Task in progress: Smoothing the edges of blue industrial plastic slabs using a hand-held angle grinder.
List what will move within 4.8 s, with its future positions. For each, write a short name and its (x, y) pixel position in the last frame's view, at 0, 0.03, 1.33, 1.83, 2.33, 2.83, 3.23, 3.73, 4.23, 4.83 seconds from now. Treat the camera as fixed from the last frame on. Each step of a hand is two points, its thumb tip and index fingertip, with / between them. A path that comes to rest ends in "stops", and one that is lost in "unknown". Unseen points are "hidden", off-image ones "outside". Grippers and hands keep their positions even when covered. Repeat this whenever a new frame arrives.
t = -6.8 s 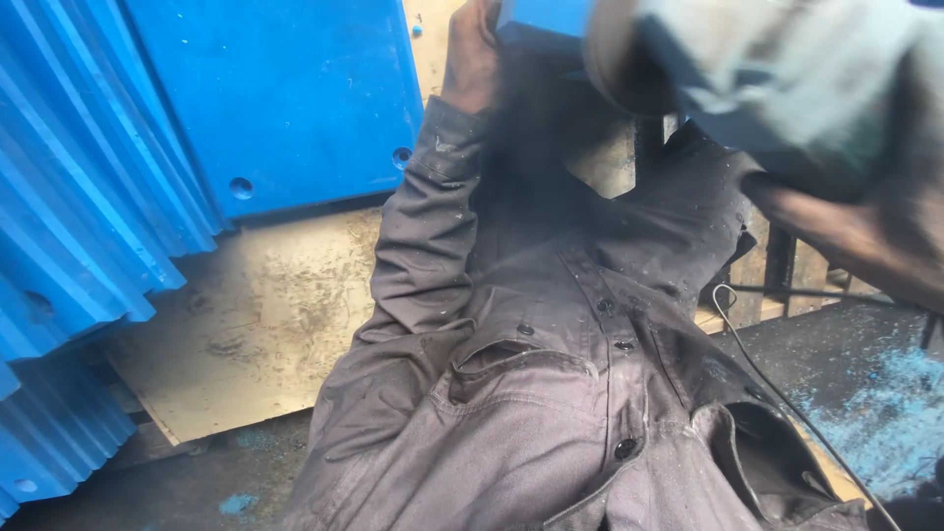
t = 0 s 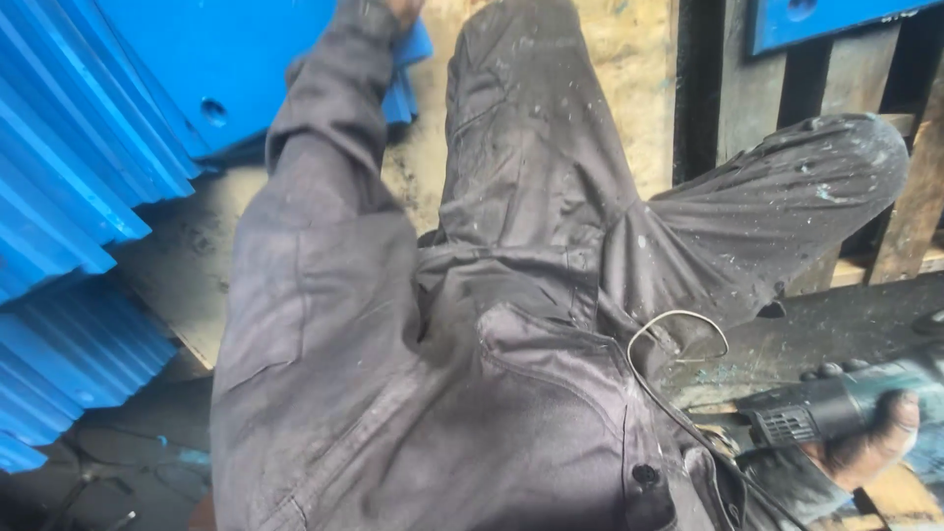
angle grinder: (870, 401) (865, 406) outside outside outside outside outside outside outside outside
blue plastic slab: (236, 59) (235, 62) outside stops
blue plastic slab: (833, 18) (833, 18) (833, 18) outside outside outside outside outside outside outside
left hand: (421, 13)/outside (421, 13)/outside (753, 37)/(675, 14) (751, 16)/outside outside (695, 27)/(649, 5) outside outside outside outside
right hand: (911, 408)/(863, 386) (900, 403)/(854, 383) outside outside outside outside outside outside outside outside

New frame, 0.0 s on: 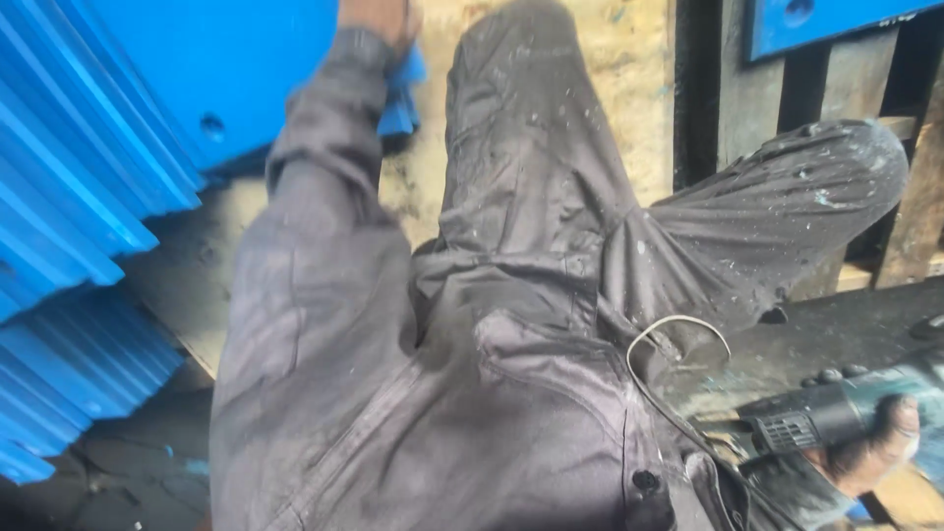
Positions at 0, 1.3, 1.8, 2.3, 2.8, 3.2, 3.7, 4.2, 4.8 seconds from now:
angle grinder: (870, 406) outside outside outside outside outside outside outside outside
blue plastic slab: (236, 66) outside stops
blue plastic slab: (833, 21) (833, 21) outside outside outside outside outside outside outside
left hand: (420, 16)/(401, 2) (753, 36)/(674, 14) (751, 14)/outside outside (694, 27)/(648, 5) outside outside outside outside
right hand: (905, 402)/(859, 383) outside outside outside outside outside outside outside outside

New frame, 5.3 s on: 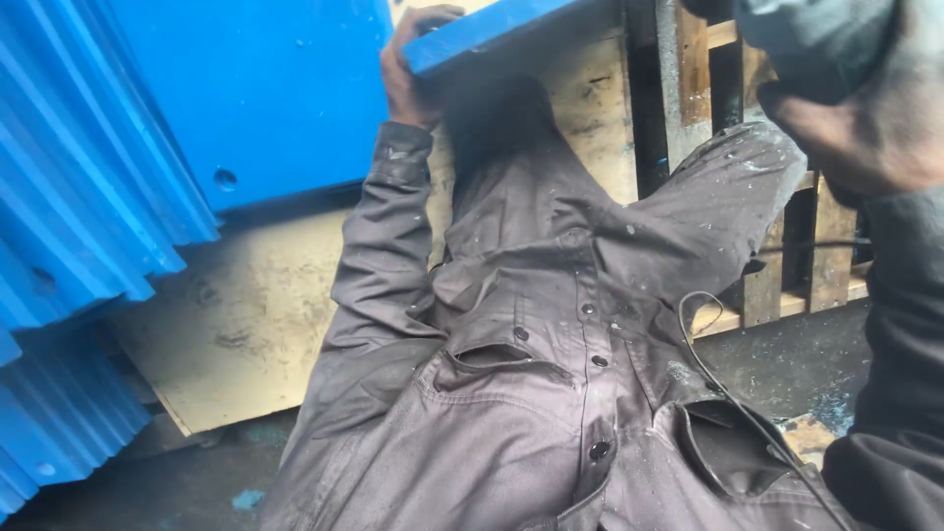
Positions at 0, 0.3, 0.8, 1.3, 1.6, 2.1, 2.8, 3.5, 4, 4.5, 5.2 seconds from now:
angle grinder: (819, 44) (660, 56) (647, 77) (680, 57) (523, 88) (578, 80) (779, 51) (877, 40) hidden hidden hidden
blue plastic slab: (494, 30) (491, 49) (495, 54) (512, 54) (447, 76) (466, 72) (523, 43) (532, 17) outside outside outside
left hand: (461, 38)/(451, 18) (445, 52)/(448, 38) (476, 70)/(442, 45) (484, 78)/(437, 43) (471, 81)/(450, 51) (487, 81)/(455, 48) (480, 65)/(461, 43) (468, 58)/(448, 42) (465, 51)/(447, 36) (470, 38)/(450, 26) (473, 31)/(454, 19)
right hand: (772, 87)/(837, 17) (645, 110)/(704, 40) (656, 142)/(703, 72) (694, 133)/(727, 77) (563, 161)/(571, 33) (597, 159)/(611, 20) (747, 110)/(797, 57) (801, 96)/(869, 49) unknown

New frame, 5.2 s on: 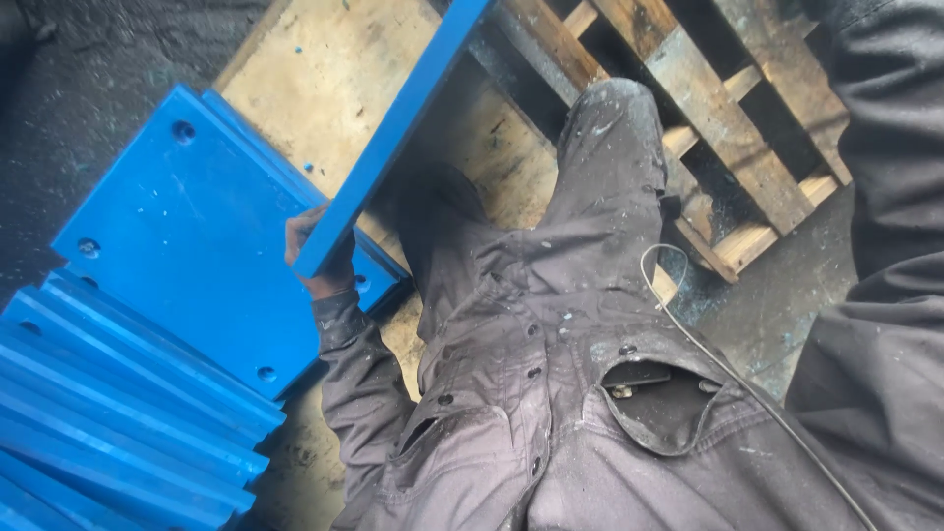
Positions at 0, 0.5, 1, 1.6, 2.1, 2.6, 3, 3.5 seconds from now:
angle grinder: hidden (602, 49) (695, 89) (782, 127) (845, 205) outside (918, 187) outside
blue plastic slab: (406, 118) (394, 151) (400, 129) (360, 128) (410, 121) (466, 114) (525, 106) (474, 74)
left hand: (350, 215)/(332, 218) (342, 225)/(326, 228) (339, 224)/(320, 225) (356, 192)/(318, 173) unknown

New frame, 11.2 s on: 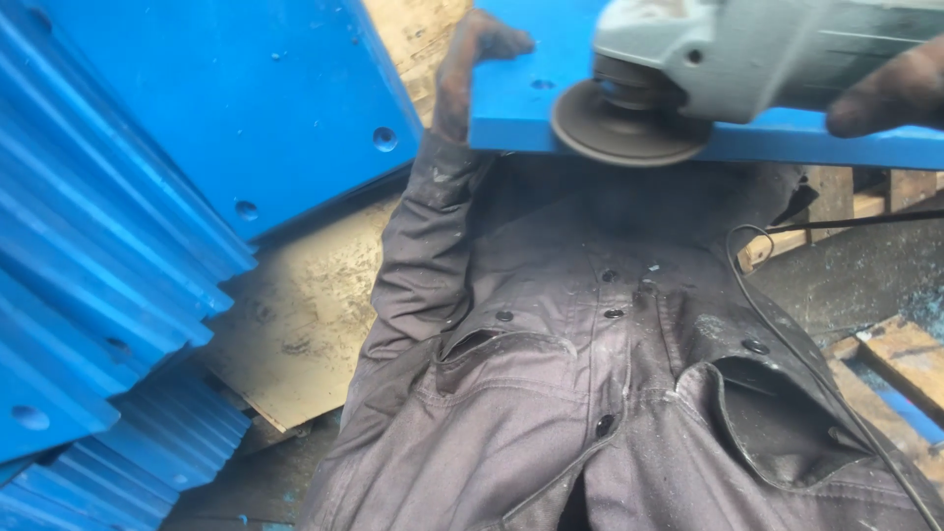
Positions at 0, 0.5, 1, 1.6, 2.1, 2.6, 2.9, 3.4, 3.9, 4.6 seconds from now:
angle grinder: hidden hidden outside (928, 271) (919, 279) outside outside outside outside (887, 1)
blue plastic slab: (649, 89) (668, 106) (650, 102) outside outside outside outside outside outside outside
left hand: (529, 67)/(513, 46) (512, 74)/(479, 55) (489, 102)/(453, 81) outside unknown

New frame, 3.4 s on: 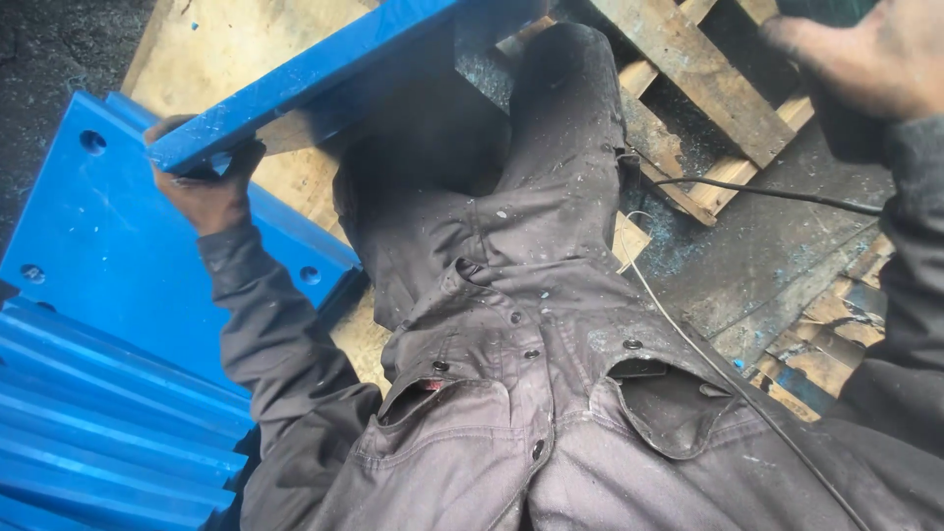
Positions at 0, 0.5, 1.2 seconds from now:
angle grinder: (848, 74) (848, 49) (538, 56)
blue plastic slab: (354, 74) (362, 85) (336, 103)
left hand: (265, 144)/(196, 121) (236, 139)/(213, 135) (268, 144)/(220, 131)
right hand: (784, 26)/(807, 13) (769, 7)/(798, 13) (558, 111)/(572, 23)

